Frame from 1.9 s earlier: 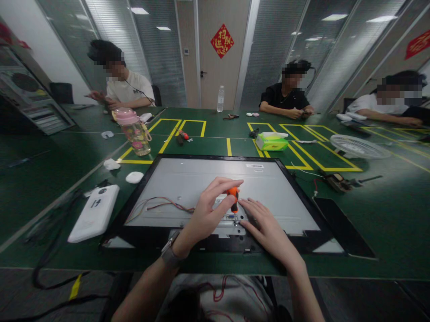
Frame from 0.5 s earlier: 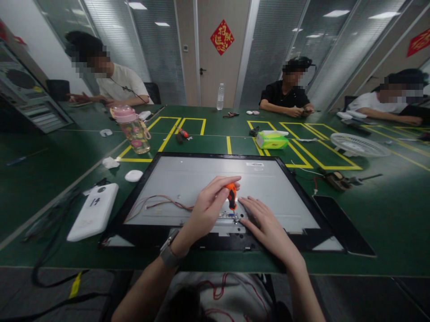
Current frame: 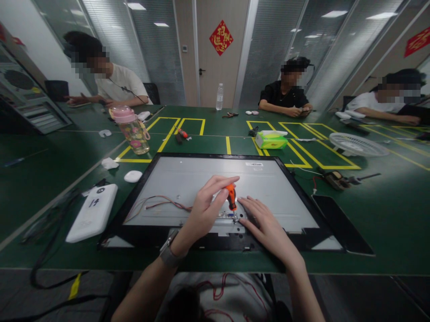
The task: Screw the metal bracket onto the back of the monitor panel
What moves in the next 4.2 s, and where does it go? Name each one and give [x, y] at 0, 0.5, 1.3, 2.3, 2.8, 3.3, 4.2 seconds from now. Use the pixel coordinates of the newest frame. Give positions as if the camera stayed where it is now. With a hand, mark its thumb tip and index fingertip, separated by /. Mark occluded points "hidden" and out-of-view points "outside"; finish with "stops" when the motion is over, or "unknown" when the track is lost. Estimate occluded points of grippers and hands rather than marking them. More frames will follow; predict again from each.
orange and black screwdriver: [232, 199] [231, 197] [233, 201] [201, 194] [201, 194] [189, 190] [198, 191]
left hand: [227, 191]/[240, 181] [233, 196]/[241, 184] [236, 204]/[244, 188] [204, 188]/[195, 176] [204, 190]/[197, 178] [189, 182]/[179, 172] [201, 190]/[195, 178]

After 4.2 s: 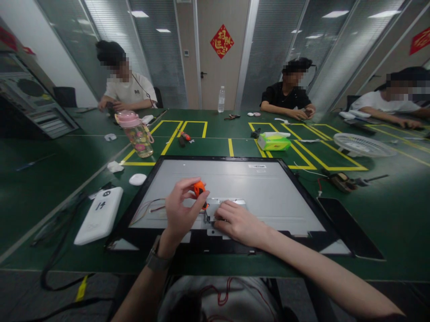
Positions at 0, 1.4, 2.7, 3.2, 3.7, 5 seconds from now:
orange and black screwdriver: [202, 194] [209, 200] [206, 199] [211, 201] [211, 199] [207, 183]
monitor panel with black frame: [224, 201] [224, 201] [224, 201] [224, 201] [224, 201] [222, 190]
left hand: [205, 193]/[199, 181] [205, 192]/[213, 192] [198, 192]/[209, 189] [210, 204]/[217, 194] [210, 202]/[217, 190] [205, 175]/[214, 176]
right hand: [214, 225]/[220, 228] [239, 223]/[228, 196] [239, 264]/[244, 204] [232, 253]/[241, 207] [231, 249]/[239, 209] [240, 211]/[233, 190]

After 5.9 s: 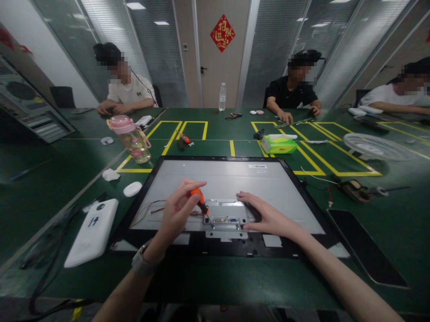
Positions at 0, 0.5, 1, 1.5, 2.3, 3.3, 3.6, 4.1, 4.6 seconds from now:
left hand: [197, 196]/[204, 186] [194, 191]/[203, 184] [192, 192]/[203, 184] [194, 195]/[202, 192] [190, 190]/[200, 182] [194, 192]/[200, 188] [195, 194]/[201, 186] [188, 192]/[201, 187] [192, 191]/[201, 183]

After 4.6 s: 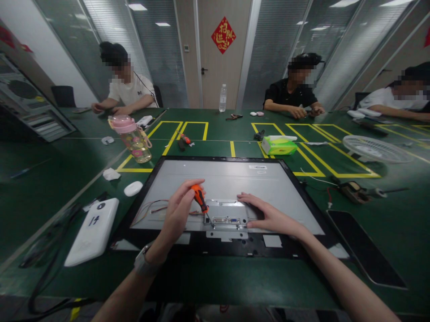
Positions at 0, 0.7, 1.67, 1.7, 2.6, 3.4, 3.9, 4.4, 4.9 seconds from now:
orange and black screwdriver: [201, 199] [201, 200] [203, 206] [205, 206] [216, 203] [221, 204] [222, 205] [235, 216] [230, 208]
left hand: [194, 190]/[202, 183] [193, 189]/[202, 181] [204, 202]/[206, 195] [203, 203]/[207, 195] [211, 198]/[205, 190] [217, 202]/[215, 195] [219, 205]/[218, 196] [232, 214]/[239, 214] [223, 206]/[236, 200]

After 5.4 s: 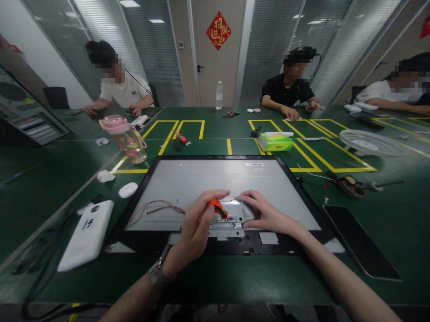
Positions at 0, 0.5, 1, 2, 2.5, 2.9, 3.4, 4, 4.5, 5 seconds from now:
left hand: [211, 205]/[227, 197] [217, 212]/[230, 200] [224, 215]/[231, 204] [212, 208]/[226, 196] [215, 211]/[230, 196] [215, 211]/[231, 199] [219, 213]/[227, 207] [212, 207]/[223, 190] [211, 210]/[224, 197] [218, 213]/[225, 195]

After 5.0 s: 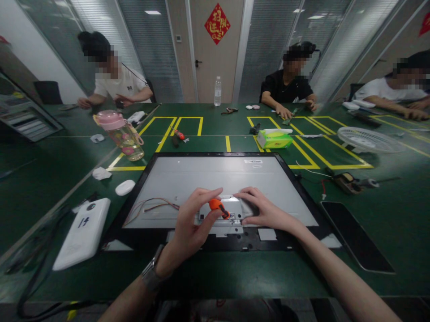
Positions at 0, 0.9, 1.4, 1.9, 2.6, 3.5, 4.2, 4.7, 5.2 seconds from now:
orange and black screwdriver: [220, 208] [220, 209] [221, 209] [221, 207] [204, 202] [200, 198] [199, 201] [196, 202] [196, 203]
left hand: [217, 211]/[223, 192] [215, 211]/[226, 200] [218, 212]/[226, 199] [213, 208]/[224, 194] [200, 202]/[196, 185] [202, 204]/[199, 189] [190, 195]/[202, 188] [185, 193]/[199, 191] [191, 193]/[199, 191]

